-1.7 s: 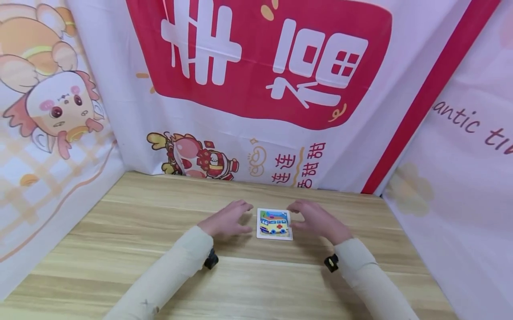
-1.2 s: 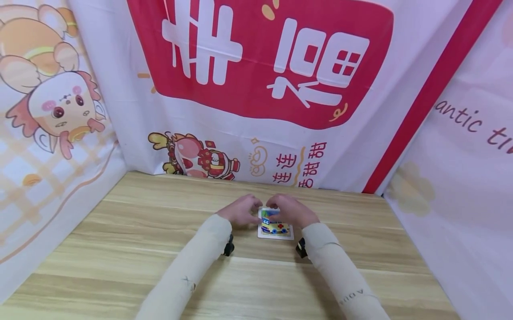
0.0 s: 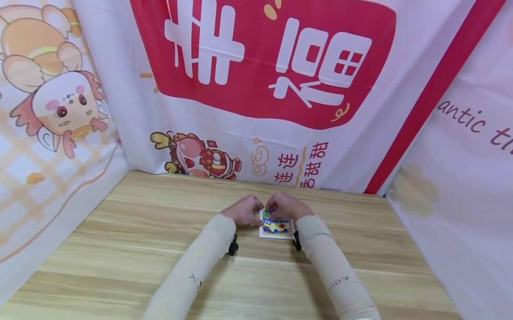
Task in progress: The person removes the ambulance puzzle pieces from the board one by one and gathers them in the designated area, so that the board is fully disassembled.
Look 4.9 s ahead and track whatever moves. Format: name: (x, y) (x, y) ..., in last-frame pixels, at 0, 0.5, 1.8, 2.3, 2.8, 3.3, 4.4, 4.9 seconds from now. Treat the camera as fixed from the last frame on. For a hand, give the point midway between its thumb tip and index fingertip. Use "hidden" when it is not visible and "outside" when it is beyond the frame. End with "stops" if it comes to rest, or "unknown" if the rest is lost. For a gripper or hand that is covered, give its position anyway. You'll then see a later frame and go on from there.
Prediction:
green corner puzzle piece: (266, 214) (268, 214) (267, 212) (282, 205) (310, 210) (312, 215) hidden hidden
right hand: (263, 216) (265, 213) (265, 208) (280, 201) (308, 206) (308, 210) (284, 209) (275, 215)

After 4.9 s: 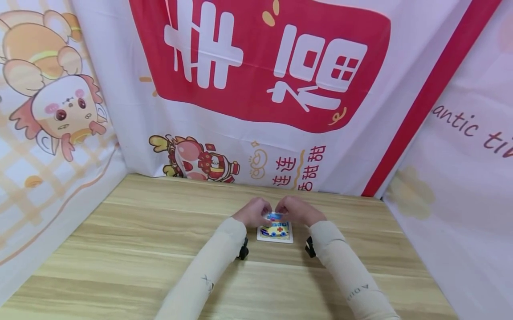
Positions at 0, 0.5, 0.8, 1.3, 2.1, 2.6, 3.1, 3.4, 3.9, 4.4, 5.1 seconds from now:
blue puzzle piece with red siren: (274, 217) (274, 217) (274, 217) (273, 216) (274, 216) (290, 213) (322, 215) (329, 219) (328, 219) (327, 220) hidden
right hand: (273, 218) (274, 219) (274, 218) (274, 217) (275, 213) (292, 211) (323, 211) (331, 216) (328, 218) (326, 218) (298, 214)

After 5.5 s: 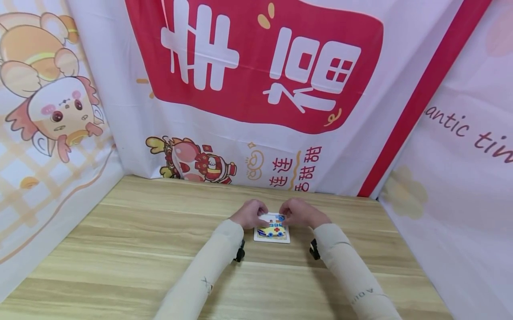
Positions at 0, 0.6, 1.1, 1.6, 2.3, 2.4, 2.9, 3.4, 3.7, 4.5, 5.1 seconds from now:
blue corner puzzle piece: (281, 219) (281, 220) (281, 220) (281, 220) (283, 217) (285, 216) (318, 214) (343, 219) (343, 222) stops
right hand: (277, 219) (278, 221) (278, 221) (279, 219) (280, 212) (282, 211) (315, 210) (339, 216) (340, 218) (337, 218) (327, 213)

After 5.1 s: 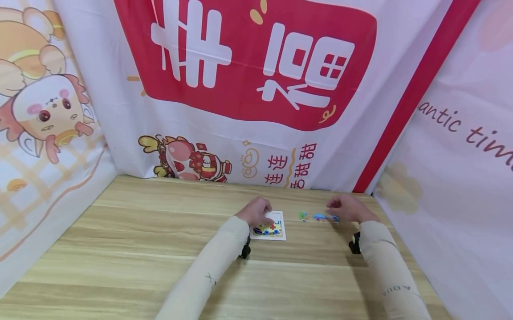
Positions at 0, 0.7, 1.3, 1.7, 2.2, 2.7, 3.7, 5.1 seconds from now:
ambulance windshield puzzle piece: hidden (258, 223) (258, 223) (259, 223) (259, 223) (258, 222) (292, 217) (305, 230)
left hand: (269, 217) (254, 220) stops
right hand: (323, 210) (270, 218) (257, 223) (257, 224) (258, 223) (257, 221) (291, 214) (304, 227)

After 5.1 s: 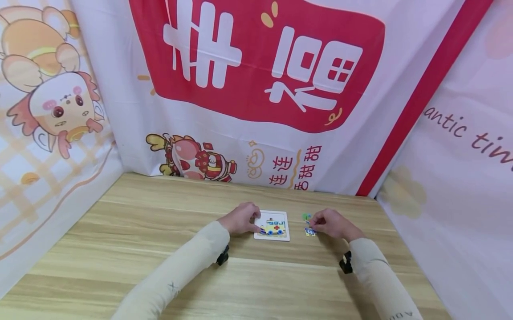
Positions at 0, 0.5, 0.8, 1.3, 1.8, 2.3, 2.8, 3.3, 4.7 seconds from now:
yellow center puzzle piece: (272, 226) (272, 226) (272, 226) (272, 226) (272, 225) (272, 224) (281, 221) (318, 223) (328, 234)
right hand: (308, 227) (291, 222) (273, 219) (270, 221) (270, 221) (269, 218) (279, 213) (317, 216) (323, 227)

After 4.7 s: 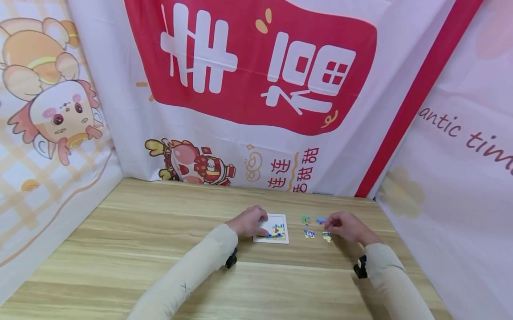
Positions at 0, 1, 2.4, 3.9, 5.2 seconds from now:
ambulance rear puzzle piece with red mark: (280, 229) (280, 229) (285, 224) (343, 235) hidden
right hand: (322, 228) (279, 226) (286, 221) (342, 232) (291, 229)

